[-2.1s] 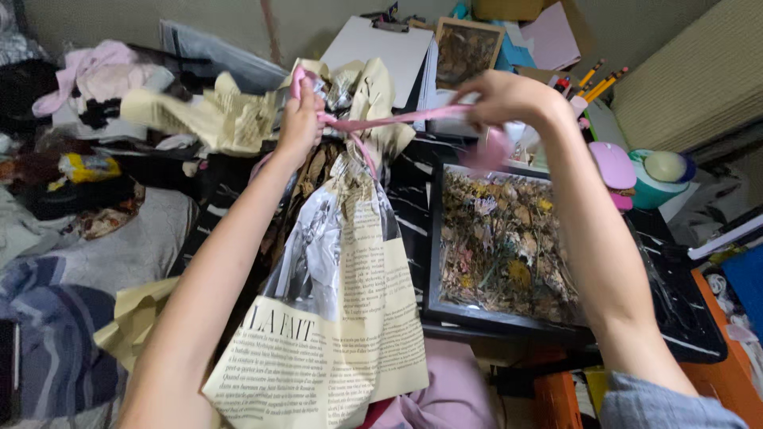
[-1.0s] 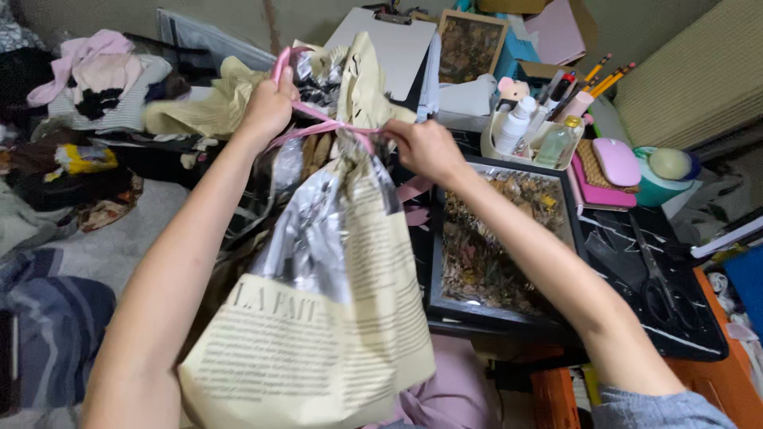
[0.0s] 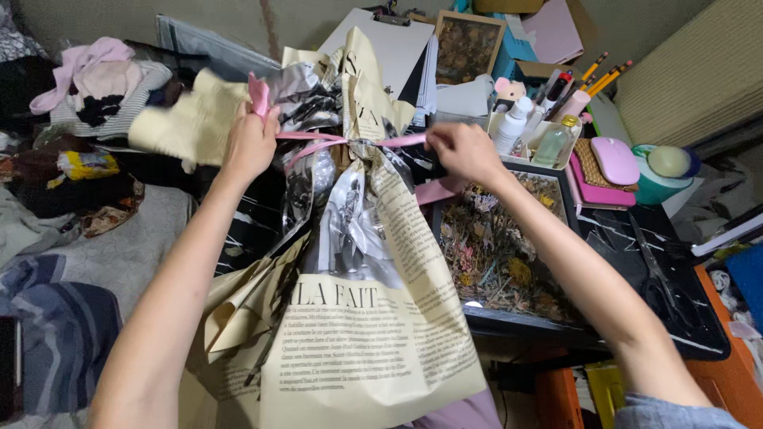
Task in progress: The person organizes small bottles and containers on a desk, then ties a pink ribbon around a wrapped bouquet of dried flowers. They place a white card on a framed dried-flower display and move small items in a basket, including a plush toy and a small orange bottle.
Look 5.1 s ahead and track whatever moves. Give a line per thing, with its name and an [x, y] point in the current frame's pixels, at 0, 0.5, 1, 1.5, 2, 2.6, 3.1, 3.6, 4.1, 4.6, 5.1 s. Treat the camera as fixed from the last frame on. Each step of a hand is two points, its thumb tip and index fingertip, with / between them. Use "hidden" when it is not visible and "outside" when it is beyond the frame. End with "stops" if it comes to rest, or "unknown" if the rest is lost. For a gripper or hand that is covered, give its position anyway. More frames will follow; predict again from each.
newspaper-wrapped dried flower bouquet: [346, 226] [342, 227] [332, 223] [330, 227] [346, 229] [351, 226] [359, 225] [365, 224] [361, 220] [363, 217] [364, 214]
pink ribbon: [343, 141] [339, 136] [332, 134] [333, 132] [346, 140] [349, 131] [344, 140] [349, 122] [350, 125] [349, 121] [356, 126]
left hand: [277, 110]/[274, 122] [283, 134]/[232, 98] [277, 132]/[276, 114] [271, 128]/[273, 130] [276, 137]/[272, 146] [266, 105]/[268, 114] [317, 105]/[330, 109] [345, 116]/[348, 119] [350, 108]/[347, 94] [347, 108]/[346, 110] [360, 116]/[351, 114]
right hand: [435, 138]/[432, 141] [391, 110]/[393, 103] [368, 134]/[357, 117] [373, 128]/[388, 131] [426, 125]/[437, 142] [434, 94]/[431, 105] [376, 97]/[364, 90] [358, 108]/[353, 93] [361, 113]/[358, 103] [351, 114]/[355, 104] [363, 110]/[366, 104]

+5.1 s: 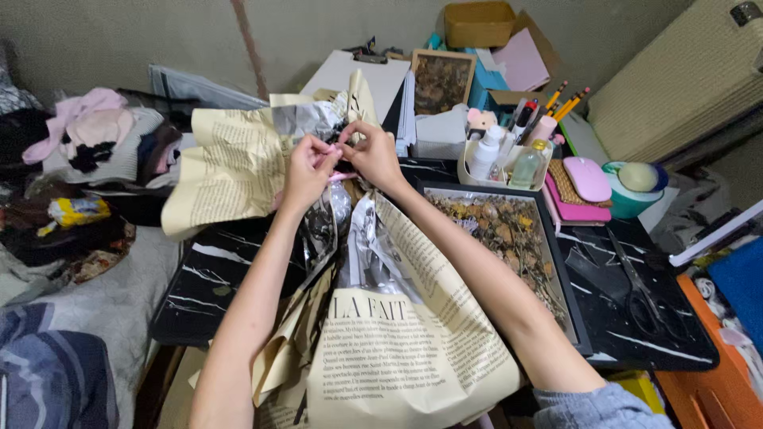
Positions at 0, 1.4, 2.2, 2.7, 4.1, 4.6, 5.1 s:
pink ribbon: [335, 161] [329, 166] [343, 160] [360, 169] [385, 166] [413, 183] [402, 179]
left hand: [339, 151]/[330, 150] [324, 141]/[319, 147] [328, 141]/[322, 147] [302, 156]/[295, 162] [405, 181]/[396, 175] [391, 151]/[376, 162] [388, 141]/[371, 159]
right hand: [341, 146]/[344, 140] [335, 151]/[342, 140] [353, 147]/[356, 141] [411, 170]/[409, 173] [428, 194]/[432, 187] [421, 195]/[424, 192] [405, 184]/[400, 167]

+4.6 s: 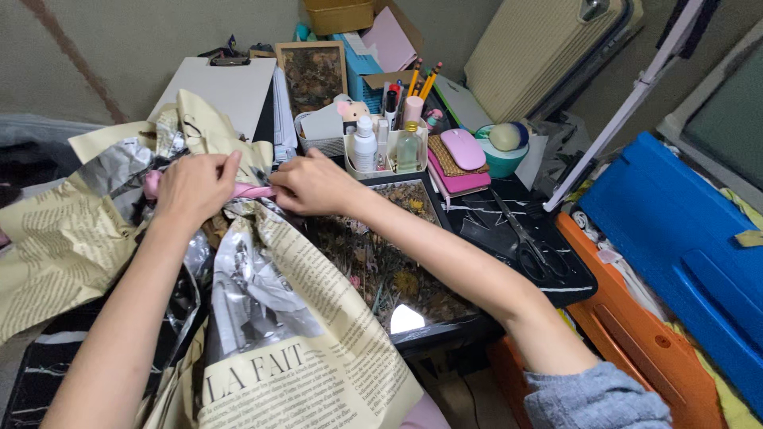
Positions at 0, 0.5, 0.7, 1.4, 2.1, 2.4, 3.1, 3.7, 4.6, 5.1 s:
newspaper-wrapped dried flower bouquet: [224, 274] [230, 270] [231, 269] [228, 267] [226, 273] [219, 276] [188, 288] [221, 277] [208, 296] [210, 308]
pink ribbon: [242, 191] [233, 188] [225, 192] [209, 192] [192, 198] [177, 198] [66, 225] stops
left hand: [236, 155]/[228, 170] [231, 145]/[222, 168] [228, 145]/[219, 169] [210, 140]/[207, 164] [212, 144]/[207, 166] [180, 155]/[178, 157] [227, 218]/[241, 214] [243, 232]/[236, 207] [238, 224]/[248, 227] [241, 226]/[245, 225]
right hand: [280, 195]/[285, 191] [261, 188]/[253, 170] [262, 195]/[263, 179] [256, 187]/[265, 178] [249, 206]/[265, 199] [250, 188]/[264, 177] outside/[181, 411] [185, 244]/[217, 237] [318, 304]/[279, 290] [261, 375]/[206, 322]

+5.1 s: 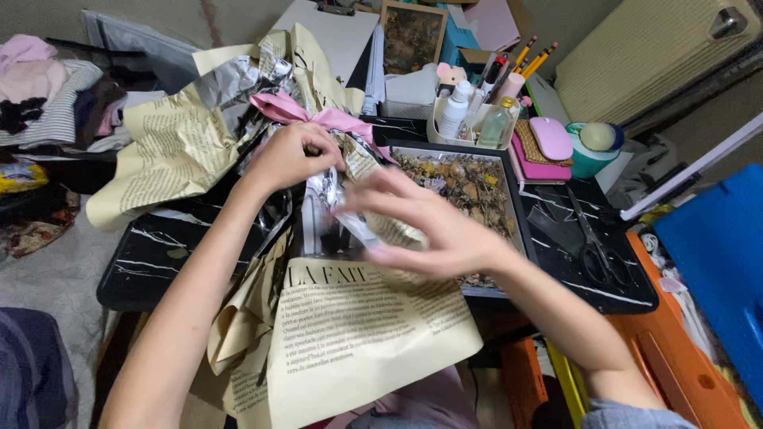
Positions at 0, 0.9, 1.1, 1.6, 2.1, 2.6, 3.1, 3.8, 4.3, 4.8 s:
newspaper-wrapped dried flower bouquet: [310, 220] [304, 215] [317, 215] [318, 216] [308, 209] [283, 210] [271, 215] [235, 212] [209, 207] [209, 207]
pink ribbon: [310, 118] [310, 118] [302, 122] [310, 120] [309, 113] [292, 118] [289, 122] [262, 118] stops
left hand: [335, 161]/[338, 161] [135, 158]/[134, 174] [187, 184]/[181, 187] [259, 186]/[253, 182] [259, 138]/[287, 144] [182, 138]/[182, 145] [210, 123]/[217, 107] [187, 101]/[222, 114] [124, 62]/[132, 89] unknown
right hand: [374, 276]/[333, 221] [339, 108]/[358, 80] [307, 133]/[346, 106] [314, 126]/[336, 131] [309, 122]/[342, 124] [297, 130]/[338, 134] [290, 130]/[329, 134] [268, 125]/[306, 138] [304, 99]/[330, 113] [397, 128]/[387, 117]

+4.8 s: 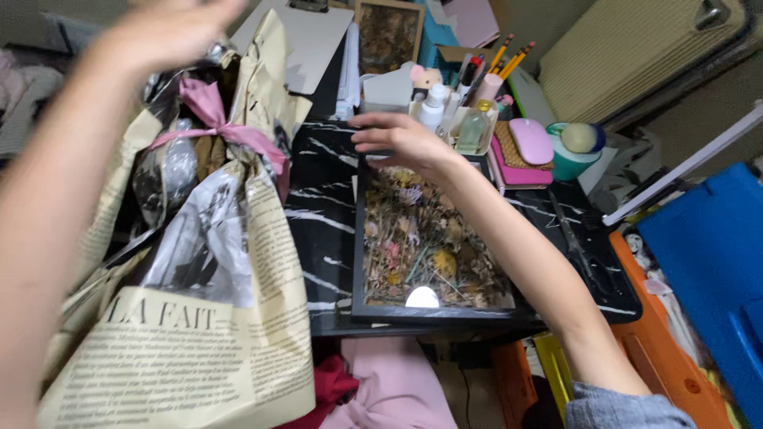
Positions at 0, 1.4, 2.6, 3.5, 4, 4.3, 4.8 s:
white woven basket: [386, 102] [388, 89] [378, 100] [392, 63] [383, 23] [345, 41] [359, 119]
white card: [387, 89] [387, 89] [387, 89] [397, 41] outside [351, 7] [361, 98]
right hand: [365, 130]/[356, 118] [416, 81]/[405, 62] [382, 51]/[390, 36] outside outside outside [412, 70]/[414, 36]

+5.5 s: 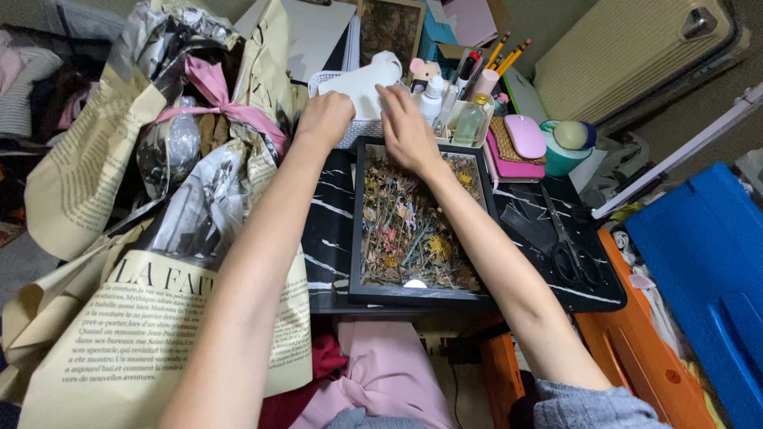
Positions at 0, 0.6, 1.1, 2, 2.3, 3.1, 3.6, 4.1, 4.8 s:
white woven basket: [355, 114] [362, 97] [362, 91] [359, 79] stops
white card: [358, 92] [377, 77] [370, 69] [373, 58] [400, 44] [403, 164] [402, 170] stops
small orange bottle: hidden hidden hidden hidden [346, 75] [347, 74] [350, 76] [349, 76] [332, 48]
left hand: [340, 113]/[343, 116] [360, 68]/[359, 62] [388, 106]/[370, 33] [357, 46]/[332, 40] [336, 25]/[332, 31] [350, 80]/[348, 60] [350, 85]/[344, 64] [355, 88]/[344, 68] [321, 44]/[317, 16]
right hand: [385, 114]/[380, 86] [404, 95]/[400, 81] [393, 98]/[377, 76] [411, 72]/[396, 61] [446, 44]/[445, 21] [418, 129]/[395, 115] [409, 125]/[393, 109] [381, 87]/[365, 76] [366, 94]/[368, 99]

